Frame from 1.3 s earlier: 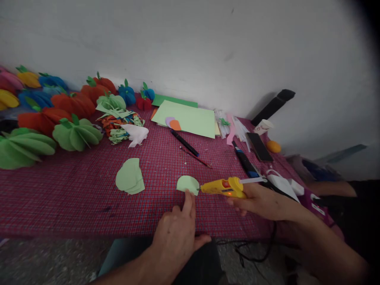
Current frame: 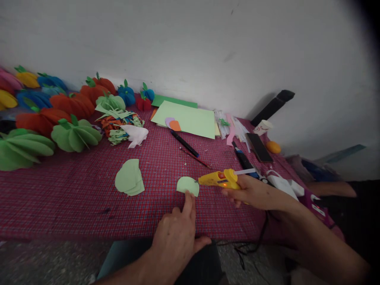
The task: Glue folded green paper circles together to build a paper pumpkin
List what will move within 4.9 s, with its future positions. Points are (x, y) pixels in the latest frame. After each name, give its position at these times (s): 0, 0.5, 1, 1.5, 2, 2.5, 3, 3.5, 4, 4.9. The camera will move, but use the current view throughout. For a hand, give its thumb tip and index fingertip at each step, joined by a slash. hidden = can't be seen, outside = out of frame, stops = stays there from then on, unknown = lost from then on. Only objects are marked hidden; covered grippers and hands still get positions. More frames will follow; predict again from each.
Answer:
yellow hot glue gun: (223, 179) (216, 174) (222, 177) (227, 185) (228, 191) (228, 189) (226, 181) (218, 175) (211, 173) (205, 179)
right hand: (222, 192)/(223, 194) (215, 187)/(217, 190) (221, 191)/(222, 193) (227, 199)/(232, 205) (228, 206)/(233, 212) (228, 204)/(232, 209) (225, 194)/(225, 197) (218, 188)/(220, 191) (211, 186)/(213, 189) (205, 193)/(207, 196)

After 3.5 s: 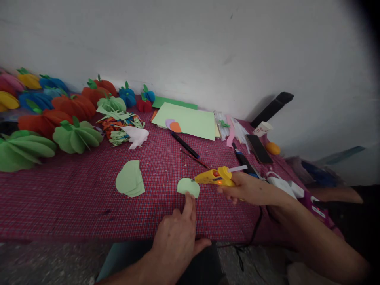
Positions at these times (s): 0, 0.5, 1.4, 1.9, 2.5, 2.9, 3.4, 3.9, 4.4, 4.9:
yellow hot glue gun: (218, 177) (211, 174) (205, 180) (205, 185) (232, 169) stops
left hand: (204, 239)/(193, 199) (204, 240)/(193, 199) (206, 240)/(193, 199) (206, 241)/(192, 200) (203, 227)/(193, 196) (175, 174)/(187, 174) (180, 176)/(186, 180) (117, 177)/(141, 171) (118, 181)/(137, 176) (120, 183)/(129, 177)
right hand: (218, 189)/(220, 193) (211, 187)/(214, 191) (205, 194)/(208, 197) (206, 200)/(213, 204) (233, 178)/(233, 170) (231, 177)/(232, 166) (209, 205)/(212, 179) (198, 202)/(193, 191) (183, 209)/(178, 201) (133, 194)/(137, 186)

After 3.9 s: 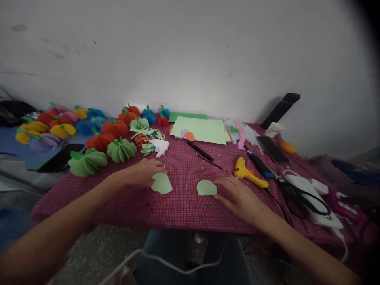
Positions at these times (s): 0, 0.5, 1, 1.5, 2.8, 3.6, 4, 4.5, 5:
folded light green paper circle: (159, 181) (159, 183) (159, 182) (163, 178) (212, 184) (209, 187) stops
left hand: (151, 178)/(167, 174) (152, 182)/(165, 178) (154, 183)/(160, 179) (160, 176)/(159, 177) (191, 182)/(199, 176) (193, 191)/(202, 192) (194, 192)/(203, 193) stops
right hand: (218, 195)/(213, 186) (206, 201)/(201, 195) (165, 190)/(167, 185) (168, 178)/(167, 179) (211, 178)/(210, 182) (207, 180)/(207, 183) (207, 180)/(206, 183) (207, 181)/(207, 183) (209, 181)/(209, 178)

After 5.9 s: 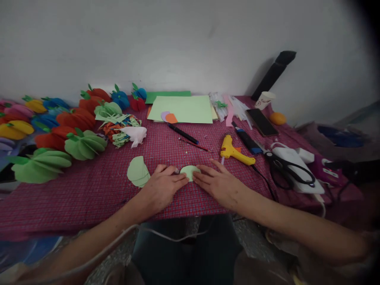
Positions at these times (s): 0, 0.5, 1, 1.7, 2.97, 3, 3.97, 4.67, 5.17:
left hand: (179, 186)/(190, 182) (186, 177)/(187, 179) (184, 178)/(187, 177) (178, 185)/(187, 181) (190, 190)/(190, 174) (190, 190)/(190, 174) (193, 207)/(190, 181) (196, 193)/(192, 181) (192, 181)/(193, 169)
right hand: (204, 186)/(192, 182) (202, 176)/(188, 175) (205, 177)/(189, 176) (209, 183)/(196, 180) (202, 176)/(187, 174) (201, 177)/(187, 174) (209, 184)/(195, 180) (204, 181)/(190, 178) (203, 173)/(192, 171)

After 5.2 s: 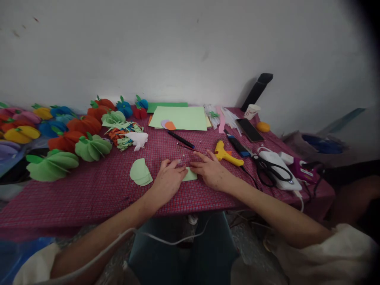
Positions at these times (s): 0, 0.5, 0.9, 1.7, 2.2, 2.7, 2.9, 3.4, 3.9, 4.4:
right hand: (199, 172)/(189, 171) (202, 181)/(190, 175) (202, 184)/(190, 179) (204, 177)/(190, 175) (199, 158)/(188, 145) (201, 163)/(192, 157) stops

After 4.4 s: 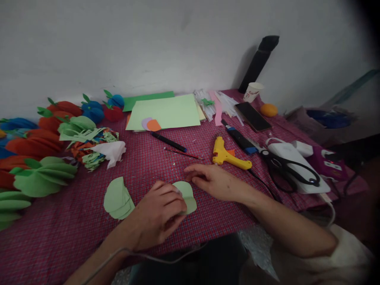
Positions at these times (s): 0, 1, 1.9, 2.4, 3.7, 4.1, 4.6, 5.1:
folded light green paper circle: (186, 197) (185, 194) (185, 193) (185, 191) (187, 191) (182, 194) (177, 195) (182, 195)
left hand: (183, 214)/(188, 215) (177, 204)/(180, 204) (173, 200)/(179, 197) (179, 203)/(182, 199) (179, 202)/(189, 195) (181, 242)/(184, 201) (184, 249)/(184, 204) (178, 198)/(179, 196)
right hand: (194, 179)/(183, 173) (194, 179)/(183, 174) (190, 177)/(183, 168) (190, 184)/(182, 166) (204, 185)/(188, 184) (202, 204)/(186, 201) (194, 210)/(179, 202) (197, 206)/(181, 203)

